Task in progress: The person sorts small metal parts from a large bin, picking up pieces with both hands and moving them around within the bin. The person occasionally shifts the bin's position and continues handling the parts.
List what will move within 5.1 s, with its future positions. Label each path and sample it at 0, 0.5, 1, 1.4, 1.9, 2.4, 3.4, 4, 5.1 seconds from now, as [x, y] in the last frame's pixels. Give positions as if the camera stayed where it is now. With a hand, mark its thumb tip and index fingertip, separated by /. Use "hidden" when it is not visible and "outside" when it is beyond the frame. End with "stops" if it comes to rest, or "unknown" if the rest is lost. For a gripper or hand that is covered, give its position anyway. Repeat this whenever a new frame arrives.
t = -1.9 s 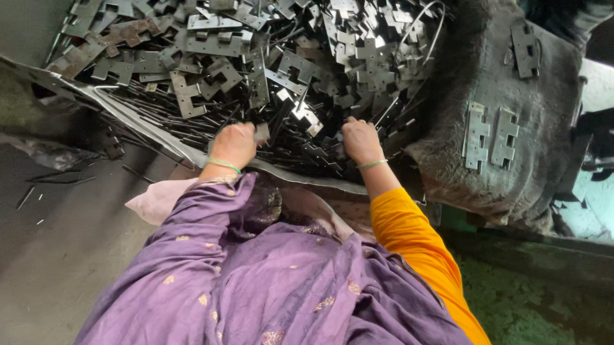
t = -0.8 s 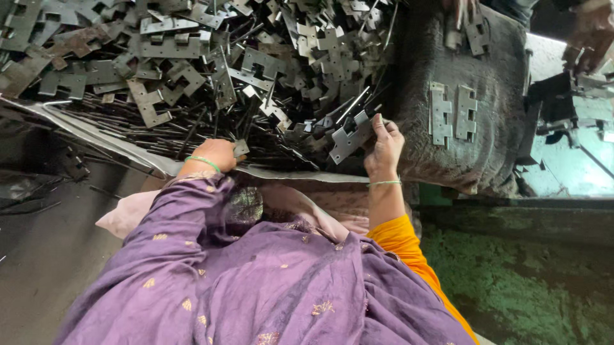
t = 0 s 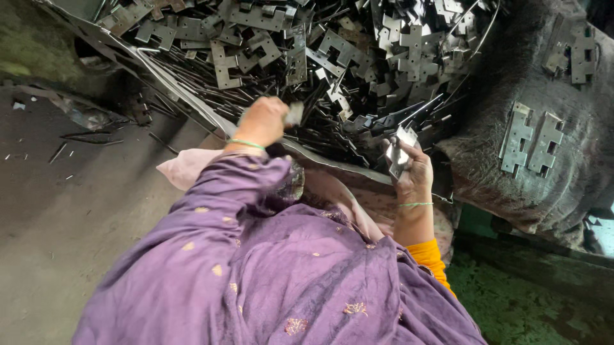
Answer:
notched steel hinge leaf: [293, 114] [293, 99] [312, 124] [383, 120] outside [557, 124] hidden hidden hidden
notched steel hinge leaf: [401, 151] [408, 154] [338, 126] [431, 124] outside [600, 118] [570, 138] stops
notched steel hinge leaf: hidden hidden hidden hidden [265, 46] [311, 85] [258, 53] [325, 120] [314, 119]
left hand: [290, 121]/[286, 114] [298, 102]/[299, 104] [298, 101]/[329, 106] [339, 107]/[336, 96] [290, 76]/[278, 67] [305, 77]/[301, 73] [258, 88]/[248, 58] [320, 119]/[324, 116] [318, 106]/[328, 98]
right hand: [403, 143]/[403, 132] [404, 153]/[411, 136] [327, 147]/[328, 113] [397, 139]/[393, 114] outside [575, 126]/[575, 124] [356, 126]/[347, 113] [390, 126]/[396, 108] [383, 149]/[394, 125]

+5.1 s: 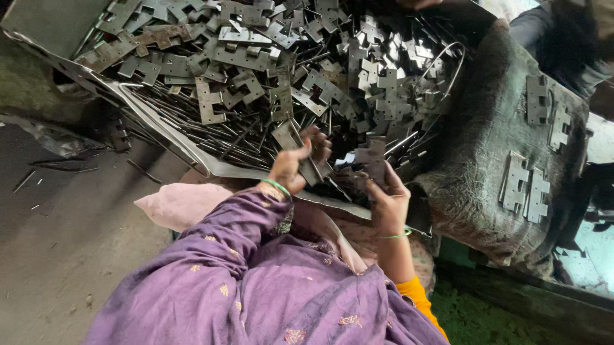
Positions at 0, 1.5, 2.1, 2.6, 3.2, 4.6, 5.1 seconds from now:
notched steel hinge leaf: [372, 165] [552, 184] stops
notched steel hinge leaf: hidden [259, 102] [270, 108] [271, 106] [290, 153] hidden hidden
notched steel hinge leaf: hidden hidden [333, 177] [341, 173] [336, 158] [550, 167] [550, 167]
left hand: [305, 141]/[314, 134] [264, 106]/[264, 104] [279, 114]/[279, 109] [272, 110]/[269, 110] [287, 142]/[297, 132] [227, 141]/[217, 131] [203, 129]/[194, 117]
right hand: [368, 182]/[378, 159] [336, 188]/[339, 172] [328, 176]/[328, 166] [332, 175]/[336, 162] [342, 168]/[345, 153] [339, 175]/[343, 174] [346, 170]/[348, 171]

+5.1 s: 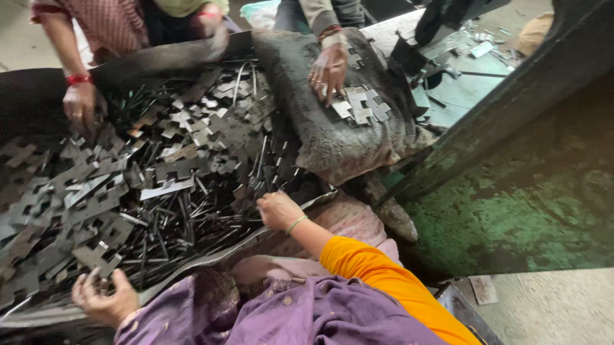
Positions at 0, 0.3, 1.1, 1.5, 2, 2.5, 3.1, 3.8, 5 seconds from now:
bent metal rod rake: hidden hidden hidden hidden [95, 244] [156, 204] outside outside [25, 230]
left hand: [117, 272]/[101, 270] [56, 344]/[37, 344] outside [75, 275]/[95, 269] [171, 252]/[160, 247] [209, 260]/[201, 235] [63, 272]/[33, 259] [44, 280]/outside [44, 272]/outside
right hand: [261, 208]/[264, 208] [262, 206]/[265, 205] [257, 192]/[259, 188] [249, 190]/[252, 184] [254, 182]/[252, 170] [213, 260]/[191, 221] [59, 219]/[55, 206] [47, 225]/[6, 204] [100, 228]/[62, 203]

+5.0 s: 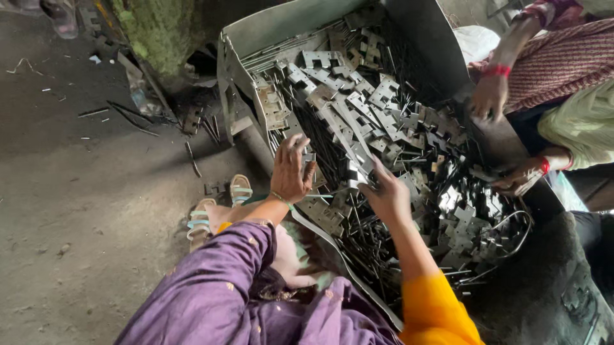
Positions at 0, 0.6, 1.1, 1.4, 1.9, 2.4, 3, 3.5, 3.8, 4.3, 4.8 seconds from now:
bent metal rod rake: [343, 134] [333, 155] [383, 218] [436, 251] [377, 120] [392, 191] [402, 205] [486, 245] [466, 275] [464, 287] [311, 114]
left hand: [314, 160]/[307, 138] [315, 161]/[305, 139] [350, 222]/[345, 191] [368, 233]/[377, 205] [358, 206]/[358, 188] [366, 209]/[363, 168] [368, 218]/[370, 171] [362, 201]/[363, 173] [361, 199]/[363, 173] [362, 204]/[364, 179] [352, 200]/[352, 178]
right hand: [358, 185]/[374, 153] [374, 185]/[366, 154] [415, 270]/[414, 237] [437, 308]/[447, 285] [385, 161]/[404, 140] [416, 245]/[426, 207] [404, 258]/[419, 233] [457, 281]/[480, 279] [439, 312]/[464, 311] [436, 331]/[462, 325] [318, 167]/[332, 153]

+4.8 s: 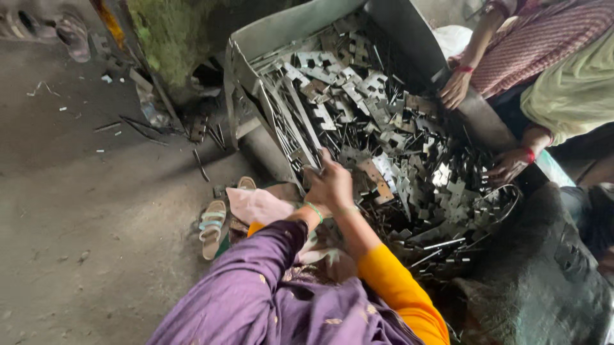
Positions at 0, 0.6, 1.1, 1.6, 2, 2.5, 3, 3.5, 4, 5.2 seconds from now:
bent metal rod rake: [296, 120] [318, 142] stops
notched steel hinge leaf: hidden hidden [366, 187] [385, 184] [367, 211] [374, 188] [386, 235] [487, 246] hidden hidden
notched steel hinge leaf: hidden hidden hidden hidden hidden [467, 252] [440, 240] [503, 251] [574, 301] [574, 301]
left hand: [345, 199]/[342, 177] [361, 193]/[363, 173] [354, 197]/[362, 176] [391, 171]/[393, 167] [362, 207]/[362, 208] [382, 190]/[382, 192] [388, 226]/[400, 220] [365, 199]/[372, 169] [343, 189]/[354, 166] [361, 201]/[365, 188]
right hand: [307, 169]/[320, 155] [402, 217]/[408, 201] [419, 258]/[426, 250] [401, 262]/[405, 245] [411, 251]/[412, 245] [457, 253]/[459, 245] [412, 245]/[415, 227] [486, 264]/[493, 254] [484, 265]/[487, 252] [428, 276]/[436, 260]

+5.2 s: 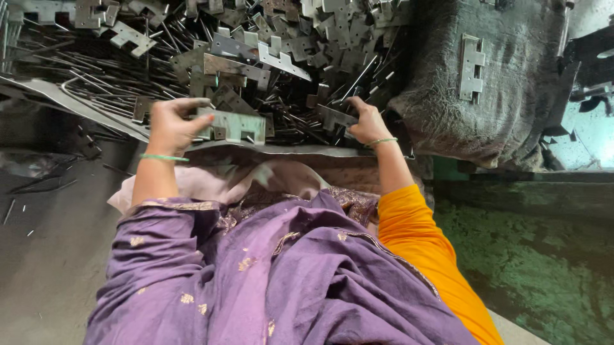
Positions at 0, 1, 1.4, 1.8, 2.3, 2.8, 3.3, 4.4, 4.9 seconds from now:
notched steel hinge leaf: [233, 126] [285, 103] [276, 111] [310, 94] [403, 84] [450, 84] [491, 12] hidden hidden
notched steel hinge leaf: [336, 118] [341, 110] [343, 105] [321, 119] [409, 87] [457, 87] [496, 14] [503, 68] [503, 68]
notched steel hinge leaf: hidden hidden hidden hidden [235, 112] [236, 119] [261, 124] [171, 90] [254, 110]
left hand: [212, 116]/[206, 97] [277, 102]/[280, 93] [284, 98]/[288, 90] [316, 110]/[305, 88] [232, 113]/[201, 73] [236, 122]/[209, 91] [252, 135]/[251, 108] [195, 101]/[182, 62] [247, 107]/[247, 109]
right hand: [350, 125]/[348, 102] [346, 122]/[346, 107] [346, 122]/[354, 92] [330, 118]/[329, 93] [407, 105]/[420, 85] [449, 103]/[462, 80] [481, 48]/[496, 17] [337, 129]/[337, 131] [345, 120]/[337, 90]

